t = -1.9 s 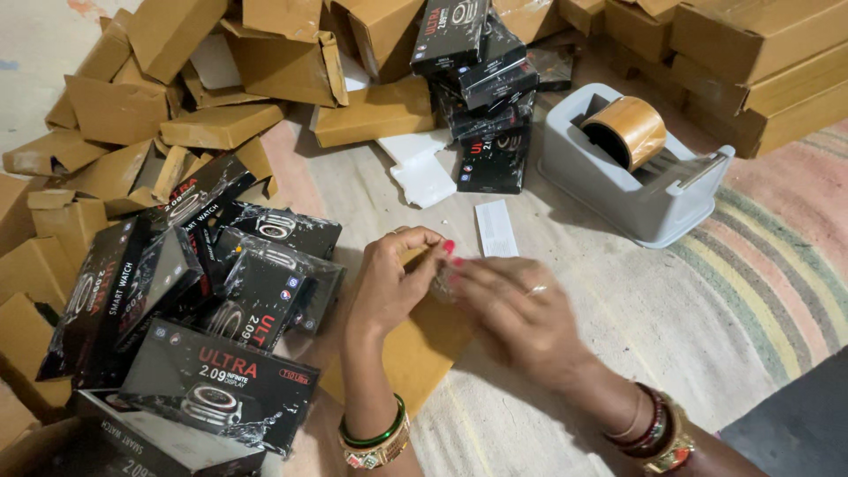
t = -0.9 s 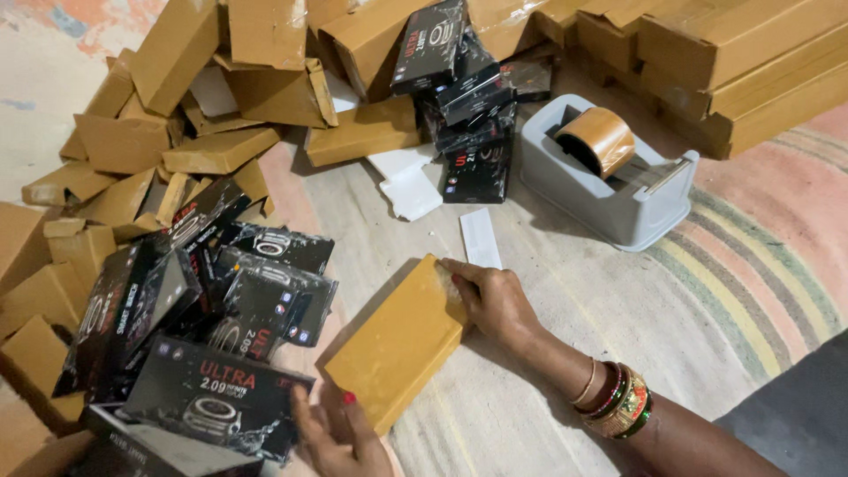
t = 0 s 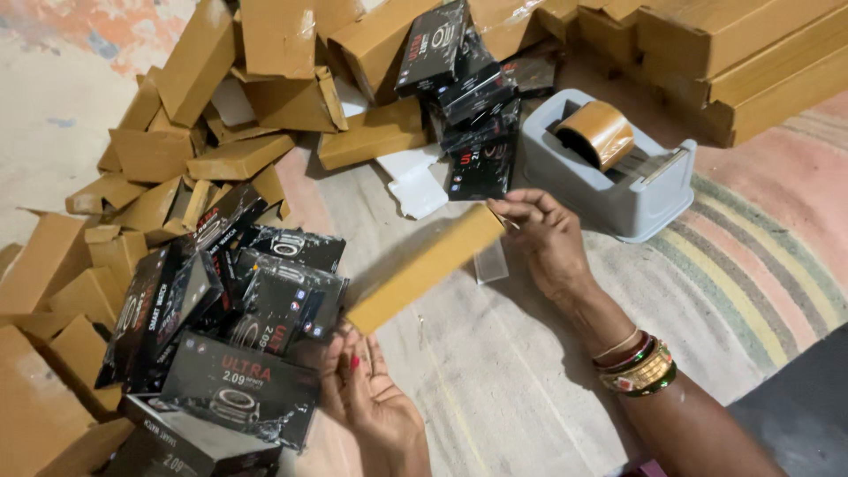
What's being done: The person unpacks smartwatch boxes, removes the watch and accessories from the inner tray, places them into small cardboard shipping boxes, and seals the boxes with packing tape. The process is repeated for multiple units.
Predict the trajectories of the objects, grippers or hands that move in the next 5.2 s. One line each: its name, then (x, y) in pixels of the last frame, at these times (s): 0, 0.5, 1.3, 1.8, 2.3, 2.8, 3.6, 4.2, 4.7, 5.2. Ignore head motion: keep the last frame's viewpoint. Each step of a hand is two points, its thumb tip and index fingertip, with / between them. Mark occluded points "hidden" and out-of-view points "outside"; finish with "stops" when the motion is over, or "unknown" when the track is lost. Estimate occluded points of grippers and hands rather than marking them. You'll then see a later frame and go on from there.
brown cardboard shipping box: (424, 269) (444, 262) (427, 266) (426, 266) (435, 310) (443, 305) (454, 306) (472, 23) outside outside
left hand: (352, 365)/(336, 345) (415, 290)/(383, 271) (398, 307)/(367, 291) (329, 320)/(336, 306) (373, 298)/(372, 282) (381, 294)/(384, 280) (366, 306)/(382, 286) (361, 308)/(365, 285) (384, 299)/(381, 287) (393, 293)/(388, 282)
right hand: (516, 234)/(510, 197) (450, 315)/(446, 250) (492, 251)/(496, 218) (536, 201)/(525, 202) (453, 292)/(465, 236) (446, 294)/(439, 244) (502, 273)/(521, 246) (524, 73)/outside outside (446, 135)/(451, 113)

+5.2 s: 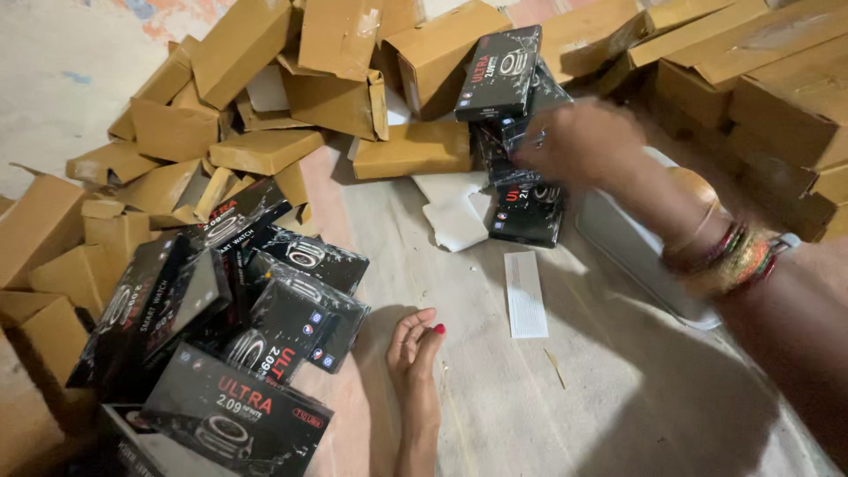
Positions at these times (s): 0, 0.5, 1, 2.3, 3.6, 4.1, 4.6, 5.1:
black smartwatch box: (500, 72) (494, 76) (488, 82) (449, 311) (532, 223) stops
white plastic inner tray: hidden hidden hidden hidden (454, 303) (407, 337) (416, 334) (464, 345)
smartwatch body: hidden hidden hidden hidden (509, 264) (502, 263) (496, 263) (504, 243)
left hand: (436, 331)/(431, 316) (439, 330)/(434, 318) (432, 324)/(432, 316) (432, 326)/(425, 292) (480, 296)/(413, 255) (369, 320)/(400, 281) (374, 304)/(410, 277) (416, 308)/(443, 291)
right hand: (526, 166)/(533, 142) (488, 147)/(490, 84) (500, 108)/(518, 89) (493, 366)/(462, 310) (545, 242)/(557, 203) (503, 313)/(471, 257) (505, 262)/(501, 241) (520, 242)/(506, 243)

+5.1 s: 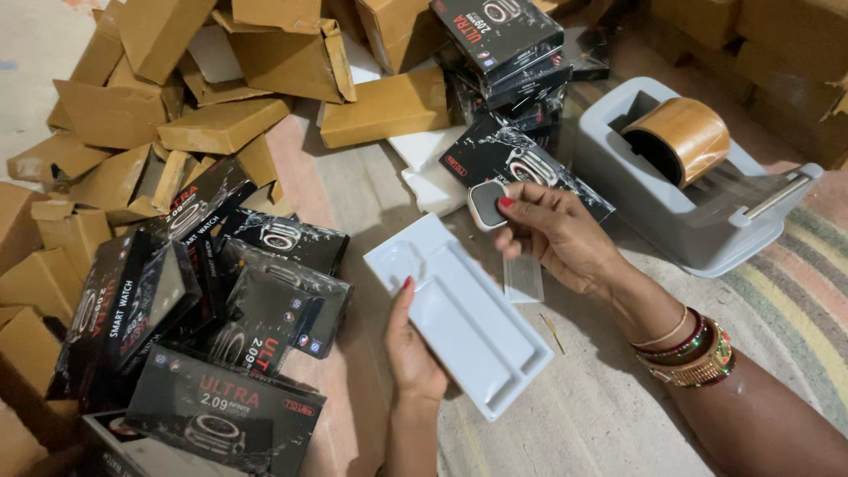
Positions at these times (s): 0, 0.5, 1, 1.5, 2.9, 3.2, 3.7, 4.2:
white plastic inner tray: (457, 314) (480, 324) (450, 320) (395, 317) (341, 320) (361, 317) (418, 305) (414, 304)
smartwatch body: (489, 204) (437, 251) (393, 263) (330, 274) (271, 312) (289, 298) (352, 276) (353, 275)
white charging cable: hidden hidden hidden (473, 288) (374, 338) (391, 336) (451, 331) (456, 332)
black watch strap: (446, 269) (446, 269) (446, 269) (446, 269) (451, 293) (452, 282) (475, 245) (440, 275)
left hand: (403, 282)/(431, 259) (405, 281)/(449, 255) (369, 286)/(420, 254) (309, 294)/(364, 249) (254, 328)/(301, 264) (274, 309)/(324, 255) (342, 294)/(386, 250) (345, 295)/(383, 252)
right hand: (507, 201)/(492, 203) (453, 262)/(458, 235) (469, 229)/(460, 221) (482, 294)/(468, 294) (461, 299)/(413, 281) (460, 295)/(446, 271) (485, 231)/(466, 226) (451, 294)/(450, 253)

